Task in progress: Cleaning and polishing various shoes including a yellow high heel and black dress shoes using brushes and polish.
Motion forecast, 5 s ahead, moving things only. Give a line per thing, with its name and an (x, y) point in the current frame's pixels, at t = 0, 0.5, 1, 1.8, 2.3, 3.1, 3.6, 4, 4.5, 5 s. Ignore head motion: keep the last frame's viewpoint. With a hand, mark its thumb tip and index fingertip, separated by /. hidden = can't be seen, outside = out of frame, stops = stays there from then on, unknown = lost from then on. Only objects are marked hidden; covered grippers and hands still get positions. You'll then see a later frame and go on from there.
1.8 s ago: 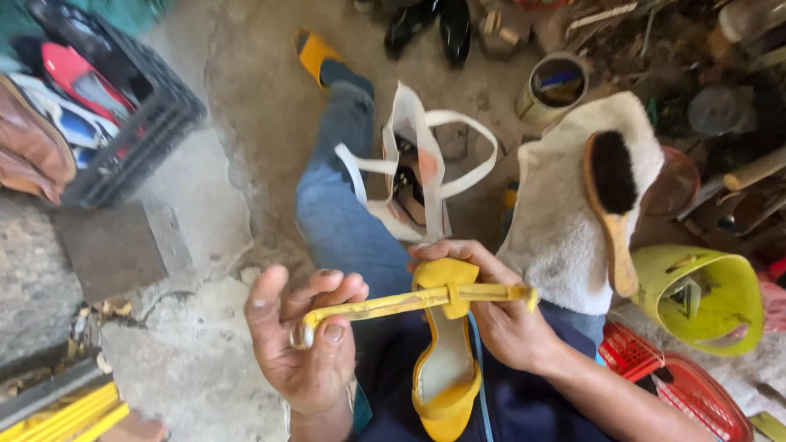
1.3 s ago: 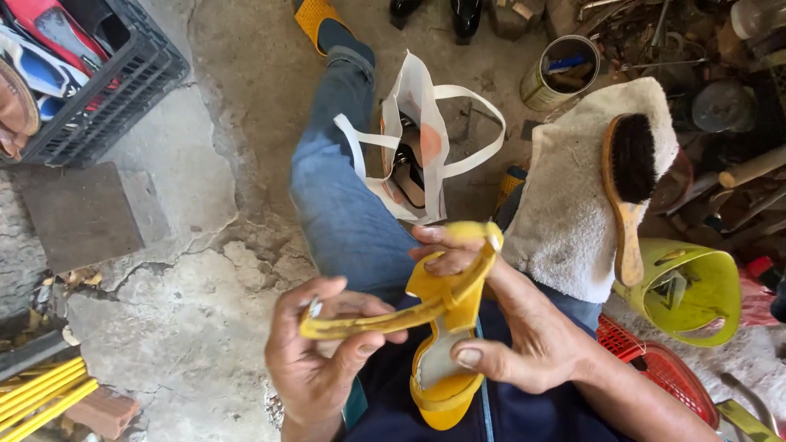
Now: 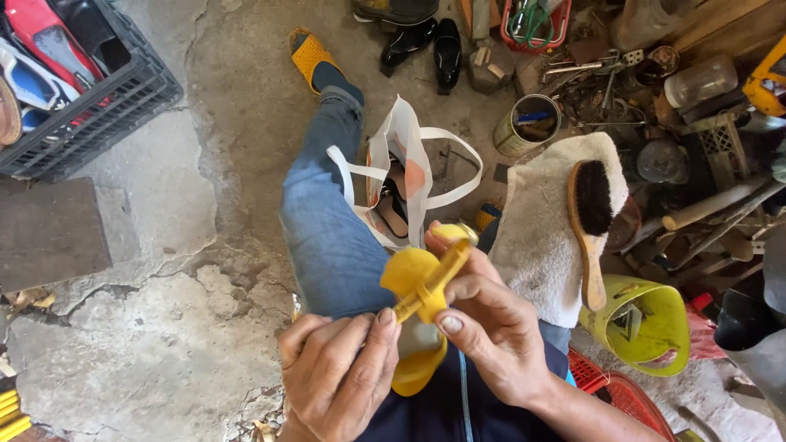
yellow high-heeled sandal: (419, 313) (392, 310) (387, 307) (375, 291) (374, 295) (366, 300) (374, 294) (370, 297) (361, 306) (358, 296)
left hand: (395, 319)/(389, 317) (378, 322)/(369, 304) (374, 324)/(377, 320) (364, 310)/(383, 332) (362, 310)/(379, 332) (365, 314)/(371, 345) (353, 327)/(359, 313) (346, 324)/(356, 316) (344, 278)/(345, 251) (347, 252)/(358, 243)
right hand: (442, 318)/(432, 312) (416, 304)/(399, 304) (408, 303)/(391, 302) (396, 310)/(386, 309) (397, 308)/(391, 305) (392, 311)/(386, 312) (397, 291)/(388, 296) (392, 293)/(384, 303) (396, 276)/(402, 261) (378, 238)/(369, 234)

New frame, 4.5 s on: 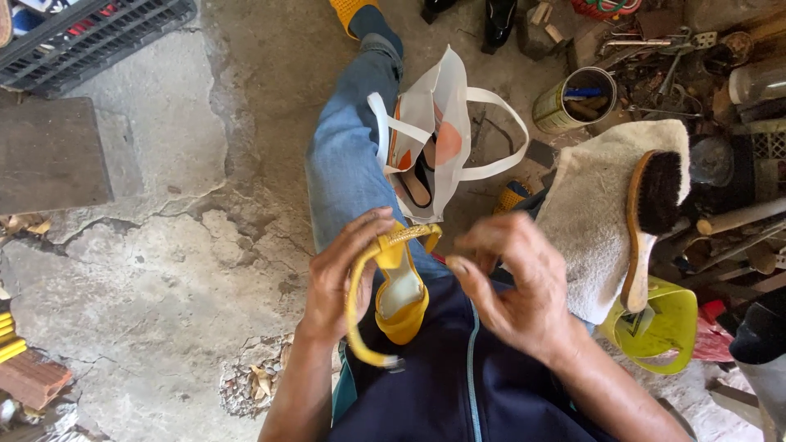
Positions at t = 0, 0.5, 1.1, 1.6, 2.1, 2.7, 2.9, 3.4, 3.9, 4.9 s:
yellow high-heeled sandal: (399, 285) (396, 273) (393, 264) (389, 266) (383, 262) (380, 258) (380, 255) (384, 260) (386, 266) (383, 267)
left hand: (382, 251)/(387, 222) (387, 223)/(398, 214) (369, 219)/(359, 184) (289, 254)/(311, 231) (268, 267)/(311, 236) (345, 308)/(335, 255) (332, 296)/(338, 267) (360, 287)/(363, 270) (337, 270)/(346, 282) (328, 256)/(327, 245)
right hand: (453, 262)/(461, 246) (427, 213)/(415, 207) (430, 228)/(419, 220) (437, 225)/(422, 211) (422, 264)/(399, 256) (390, 282)/(375, 266) (385, 290)/(375, 277) (394, 289)/(380, 276) (413, 275)/(406, 271) (416, 283)/(404, 276)

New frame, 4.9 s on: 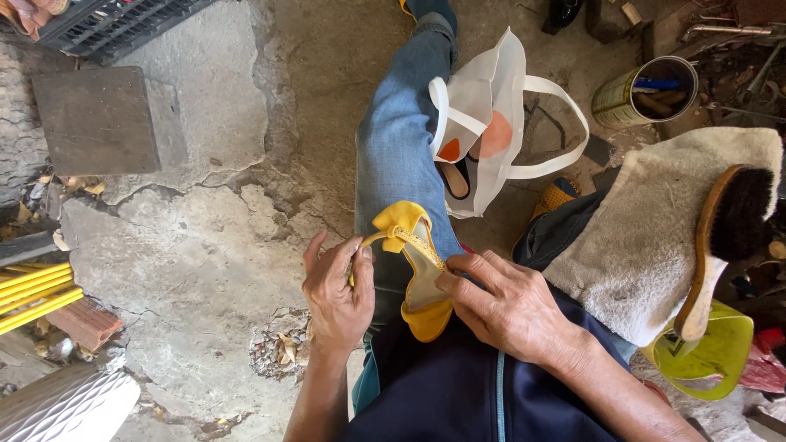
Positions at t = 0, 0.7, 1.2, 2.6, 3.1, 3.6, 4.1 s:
yellow high-heeled sandal: (420, 268) (425, 265) (463, 233) (525, 214) (600, 228) (507, 303) (523, 300)
left hand: (365, 251)/(364, 240) (368, 268)/(364, 226) (378, 279)/(404, 247) (411, 282)/(428, 245) (475, 328)/(463, 247) (438, 330)/(434, 305) (450, 317)/(419, 348)
right hand: (453, 288)/(442, 280) (437, 270)/(441, 216) (462, 245)/(460, 238) (546, 271)/(514, 212) (614, 281)/(558, 214) (644, 419)/(623, 381) (651, 416)/(625, 352)

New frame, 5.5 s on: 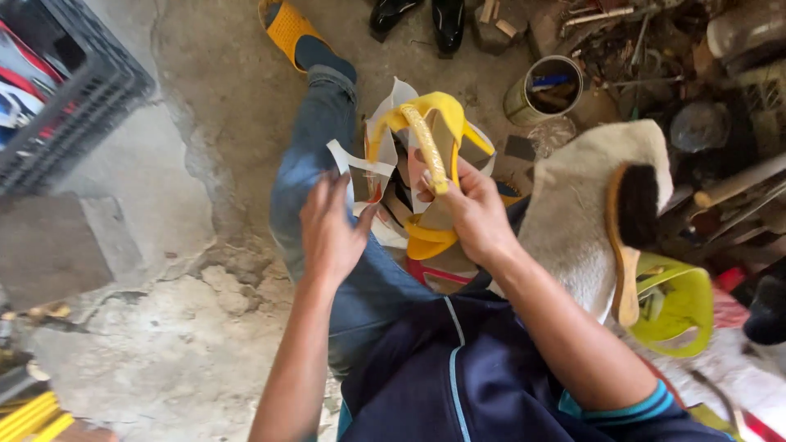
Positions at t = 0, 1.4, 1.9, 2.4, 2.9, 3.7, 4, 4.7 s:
yellow high-heeled sandal: (432, 166) (429, 164) (763, 243) (729, 254) (698, 231) (673, 246) (610, 269) (557, 253)
wooden shoe brush: (630, 236) (630, 236) (580, 196) (525, 181) (584, 256) (562, 260) (542, 287) (468, 281)
left hand: (374, 207)/(348, 174) (307, 126)/(280, 106) (608, 278)/(607, 197) (516, 237)/(504, 207) (550, 306)/(573, 282) (506, 309)/(534, 286) (486, 341)/(509, 319) (415, 324)/(426, 294)
right hand: (423, 170)/(420, 167) (422, 157)/(421, 133) outside/(784, 205) (762, 254)/(729, 226) (688, 227)/(697, 211) (671, 247)/(670, 203) (715, 257)/(597, 192) (564, 267)/(540, 265)

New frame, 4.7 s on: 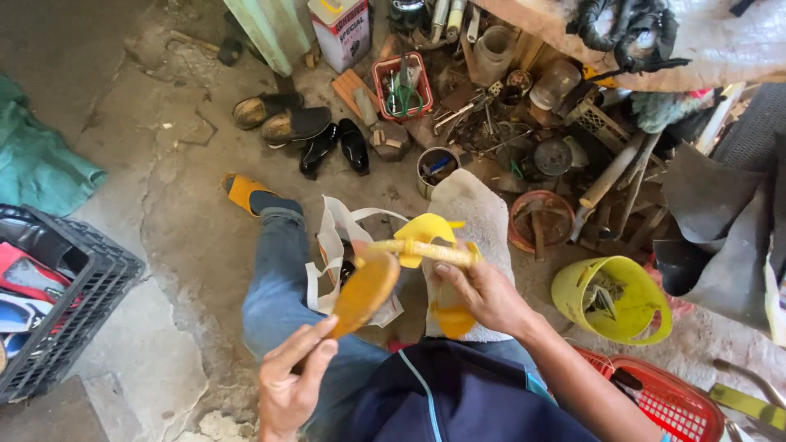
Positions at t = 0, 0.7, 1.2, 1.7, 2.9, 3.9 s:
yellow high-heeled sandal: (440, 264) (493, 235) (516, 281) (366, 223) (367, 283) (378, 275)
white tote bag: (341, 252) (341, 252) (341, 252) (341, 252) (282, 246) (278, 259)
wooden shoe brush: (361, 298) (361, 231) (444, 237) (505, 242) stops
left hand: (332, 345)/(332, 317) (351, 280)/(346, 253) (484, 302)/(467, 307) (342, 288)/(314, 244) (221, 283)/(207, 277) (224, 304)/(249, 276)
right hand: (443, 271)/(437, 280) (502, 250)/(506, 219) (485, 248)/(475, 252) (333, 198)/(334, 199) (343, 281)/(339, 264) (358, 271)/(357, 251)

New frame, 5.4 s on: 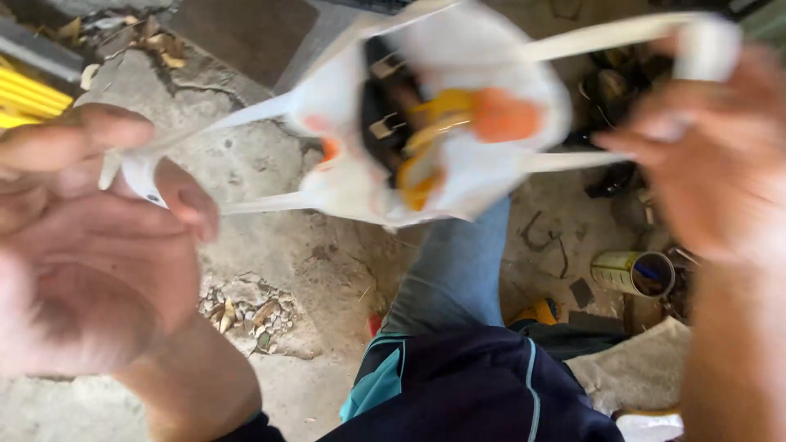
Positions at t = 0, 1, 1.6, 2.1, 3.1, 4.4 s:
white tote bag: (424, 123) (291, 193) (346, 162) (423, 171) outside outside
wooden shoe brush: (699, 401) (699, 401) (699, 401) (699, 401) (699, 401) (462, 132)
left hand: (11, 248)/(55, 157) (187, 180)/(186, 178) (204, 160)/(208, 155) (318, 179)/(300, 161) unknown
right hand: (690, 107)/(670, 59) (374, 188)/(367, 162) (420, 184)/(404, 181) (472, 199)/(465, 179) outside (614, 199)/(617, 197)

